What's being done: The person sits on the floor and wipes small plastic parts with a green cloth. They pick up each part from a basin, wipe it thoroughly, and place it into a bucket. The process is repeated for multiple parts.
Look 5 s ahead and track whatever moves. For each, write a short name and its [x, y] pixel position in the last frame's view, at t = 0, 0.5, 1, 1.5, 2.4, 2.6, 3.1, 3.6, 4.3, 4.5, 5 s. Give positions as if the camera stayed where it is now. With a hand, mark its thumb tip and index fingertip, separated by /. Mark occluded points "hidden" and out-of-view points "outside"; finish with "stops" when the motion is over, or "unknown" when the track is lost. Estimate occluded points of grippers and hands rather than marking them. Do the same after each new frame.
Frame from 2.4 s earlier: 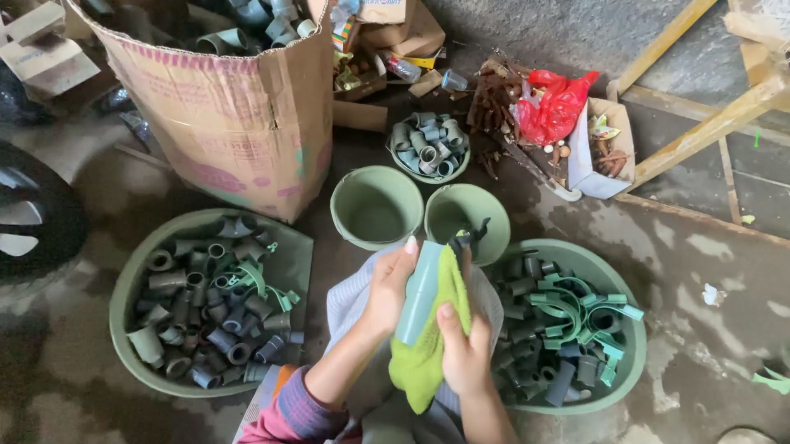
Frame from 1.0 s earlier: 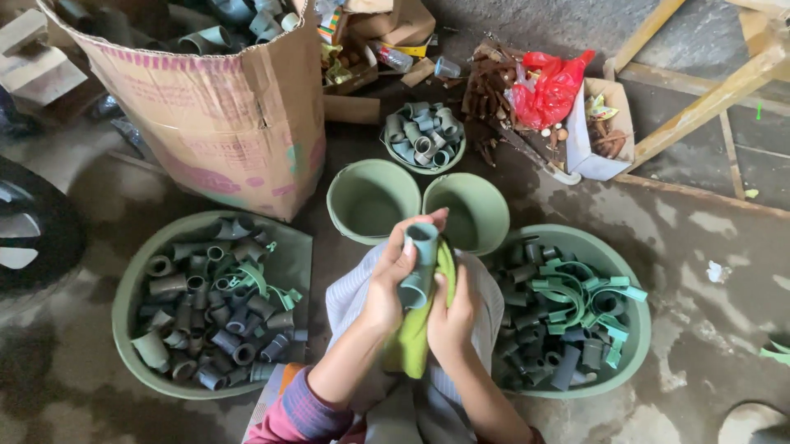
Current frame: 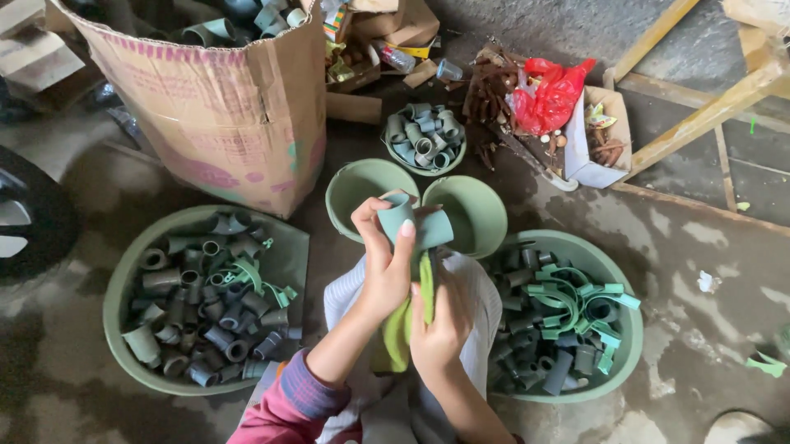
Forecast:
green cloth: [401, 323] [417, 319] [420, 316] [430, 315] [415, 318] [411, 315] [414, 320] [416, 317] [414, 323] [419, 323] [422, 318]
blue-grey T-shaped pipe fitting: [411, 228] [414, 241] [400, 232] [418, 250] [401, 247] [399, 243] [399, 253] [412, 245] [406, 252] [416, 258] [412, 261]
left hand: [404, 224]/[390, 211] [429, 250]/[408, 233] [402, 234]/[394, 221] [428, 255]/[422, 234] [378, 241]/[375, 220] [380, 238]/[371, 222] [362, 236]/[374, 218] [352, 249]/[398, 199] [375, 248]/[411, 218] [390, 250]/[432, 224] [403, 253]/[437, 232]
right hand: [419, 286]/[428, 272] [442, 260]/[458, 227] [407, 298]/[415, 260] [451, 239]/[437, 246] [434, 288]/[430, 265] [416, 300]/[425, 280] [425, 301]/[426, 270] [431, 296]/[440, 263] [428, 301]/[428, 291] [441, 302]/[446, 285] [447, 284]/[435, 277]

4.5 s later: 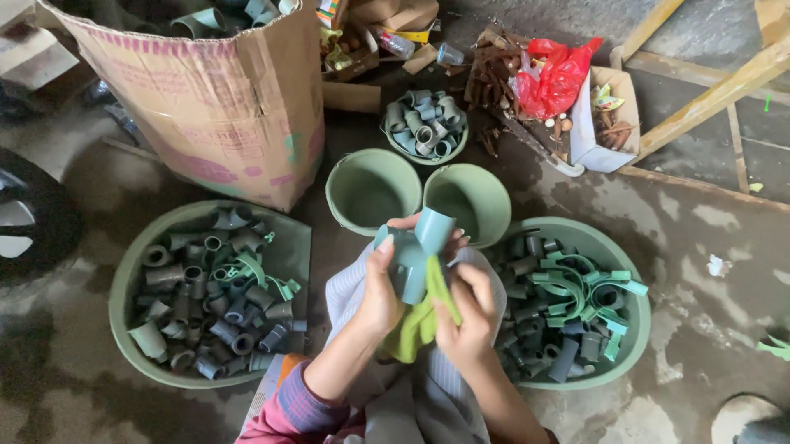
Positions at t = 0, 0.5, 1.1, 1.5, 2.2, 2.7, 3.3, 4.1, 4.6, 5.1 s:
green cloth: [420, 316] [422, 311] [430, 305] [420, 302] [423, 309] [407, 320] [427, 315] [423, 324] [412, 320] [438, 312]
blue-grey T-shaped pipe fitting: [415, 250] [410, 253] [407, 251] [415, 249] [412, 250] [418, 254] [416, 262] [422, 256] [397, 247] [420, 254]
left hand: [388, 243]/[431, 215] [401, 246]/[436, 223] [402, 247]/[426, 228] [399, 238]/[434, 226] [387, 217]/[433, 214] [386, 220]/[435, 217] [404, 235]/[433, 248] [416, 273]/[403, 200] [348, 263]/[366, 204] [392, 304]/[407, 225]
right hand: [442, 294]/[447, 276] [447, 276]/[435, 269] [451, 258]/[448, 243] [432, 291]/[437, 278] [444, 287]/[437, 285] [421, 315]/[412, 316] [459, 284]/[443, 279] [448, 285]/[443, 264] [425, 295]/[420, 287] [456, 272]/[453, 255]

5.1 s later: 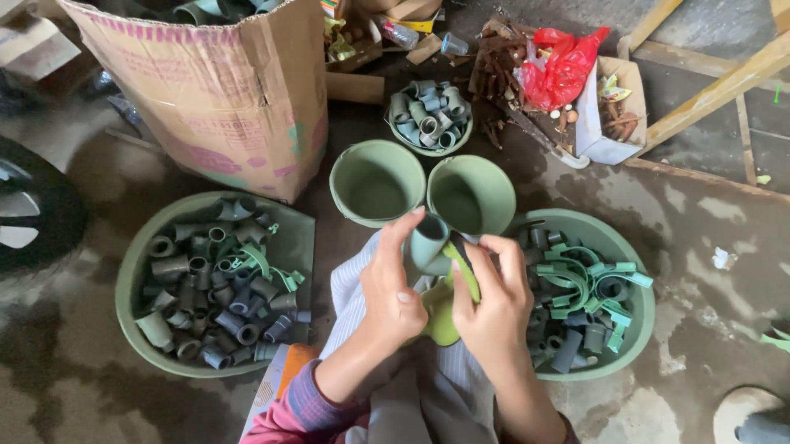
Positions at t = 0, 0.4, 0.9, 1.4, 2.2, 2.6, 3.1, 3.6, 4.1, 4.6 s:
green cloth: [446, 303] [443, 305] [449, 307] [450, 280] [438, 304] [447, 340] [442, 283] [432, 243] [406, 202] [392, 211]
blue-grey T-shaped pipe fitting: [430, 244] [432, 236] [435, 243] [424, 247] [420, 250] [461, 292] [372, 223] [405, 144] [373, 176] [364, 180]
left hand: [401, 294]/[416, 215] [421, 259]/[430, 196] [433, 249]/[436, 203] [401, 233]/[395, 207] [401, 234]/[397, 199] [472, 315]/[474, 291] [344, 204]/[342, 190] [394, 145]/[359, 127] [369, 181]/[357, 184] [363, 193]/[349, 189]
right hand: [464, 263]/[462, 246] [456, 268]/[446, 261] [461, 256]/[448, 246] [444, 262]/[465, 248] [435, 278]/[457, 278] [477, 254]/[462, 267] [478, 252]/[488, 240] [418, 164]/[429, 142] [373, 164]/[377, 167] [367, 178]/[373, 175]

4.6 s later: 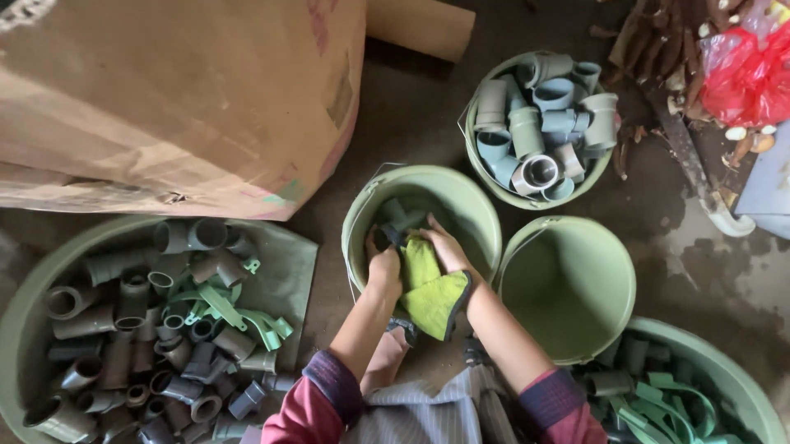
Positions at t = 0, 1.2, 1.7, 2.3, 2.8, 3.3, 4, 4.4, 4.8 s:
green cloth: [432, 291] [327, 360] [331, 366] [277, 419] outside hidden outside hidden outside
blue-grey T-shaped pipe fitting: [400, 222] hidden hidden hidden hidden outside stops
olive-grey straight pipe coupling: [257, 360] [257, 360] [259, 372] [268, 360] outside outside hidden outside outside
left hand: [394, 247]/[373, 227] [297, 367]/[289, 361] [263, 374]/[249, 371] [262, 360]/[285, 353] outside outside unknown
right hand: [404, 231]/[416, 211] [270, 351]/[291, 346] [290, 355]/[292, 340] [241, 418]/[237, 403] outside outside outside outside outside

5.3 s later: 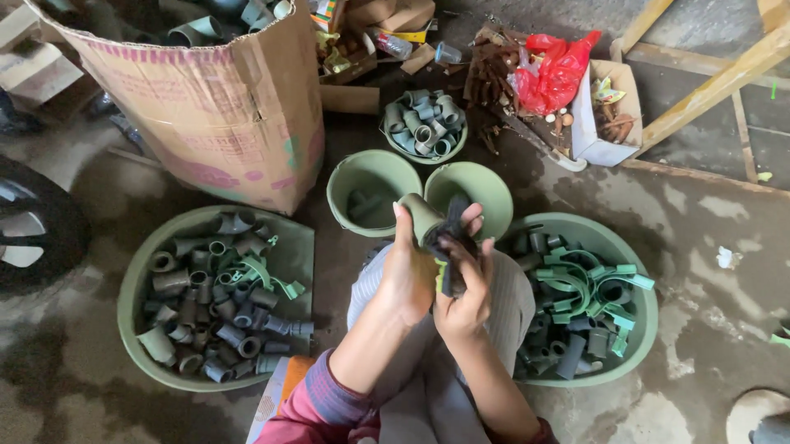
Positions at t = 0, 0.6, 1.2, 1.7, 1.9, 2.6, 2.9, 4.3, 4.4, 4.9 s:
green cloth: [449, 253] [468, 250] [450, 281] [435, 285] [435, 285] [435, 285] [455, 285] [475, 288] [459, 286] [450, 279]
olive-grey straight pipe coupling: [422, 220] [440, 221] [439, 224] [450, 214] [425, 225] [437, 236] [450, 232] [446, 251] [402, 220] [436, 251]
left hand: [397, 204]/[470, 212] [432, 223]/[464, 198] [434, 212]/[445, 200] [433, 208]/[441, 180] [429, 196]/[427, 191] [449, 225]/[439, 196] [465, 233]/[452, 199] [442, 274]/[441, 224] [393, 233]/[392, 200] [397, 249]/[436, 223]
right hand: [437, 272]/[458, 250] [453, 256]/[468, 234] [449, 267]/[508, 205] [471, 252]/[487, 220] [449, 265]/[457, 226] [457, 269]/[481, 237] [485, 250]/[474, 213] [493, 275]/[496, 249] [494, 290]/[502, 273] [458, 274]/[487, 224]

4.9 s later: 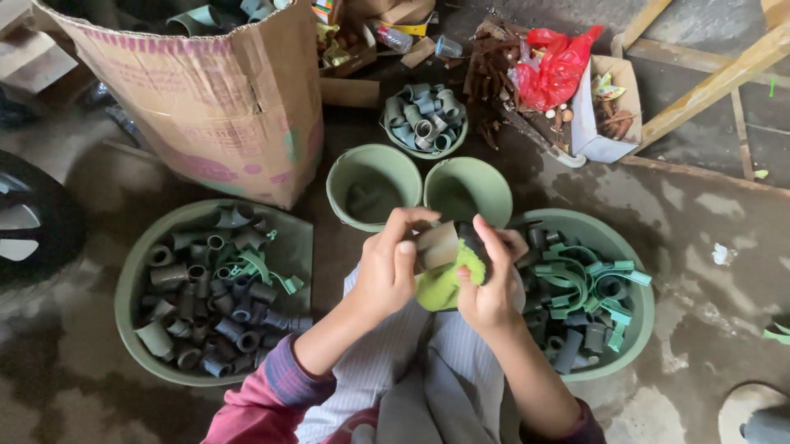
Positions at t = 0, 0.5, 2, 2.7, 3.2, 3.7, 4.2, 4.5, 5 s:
green cloth: [449, 274] [443, 274] [435, 221] [450, 213] [448, 234] [456, 231] [448, 252] [457, 238] [459, 271]
olive-grey straight pipe coupling: [434, 245] [431, 238] hidden [436, 246] [418, 228] [432, 245] [432, 233] [432, 246] [447, 243]
left hand: [395, 244]/[434, 218] [404, 226]/[426, 214] [431, 214]/[454, 219] [412, 217]/[415, 189] [407, 231]/[407, 196] [420, 234]/[437, 189] [393, 223]/[425, 188] [424, 241]/[432, 206] [427, 219]/[449, 209]
right hand: [455, 269]/[485, 219] [453, 240]/[462, 181] [436, 280]/[428, 235] [454, 266]/[474, 216] [436, 261]/[443, 231] [466, 242]/[472, 196] [438, 289]/[447, 255] [469, 252]/[476, 207] [473, 289]/[491, 251]

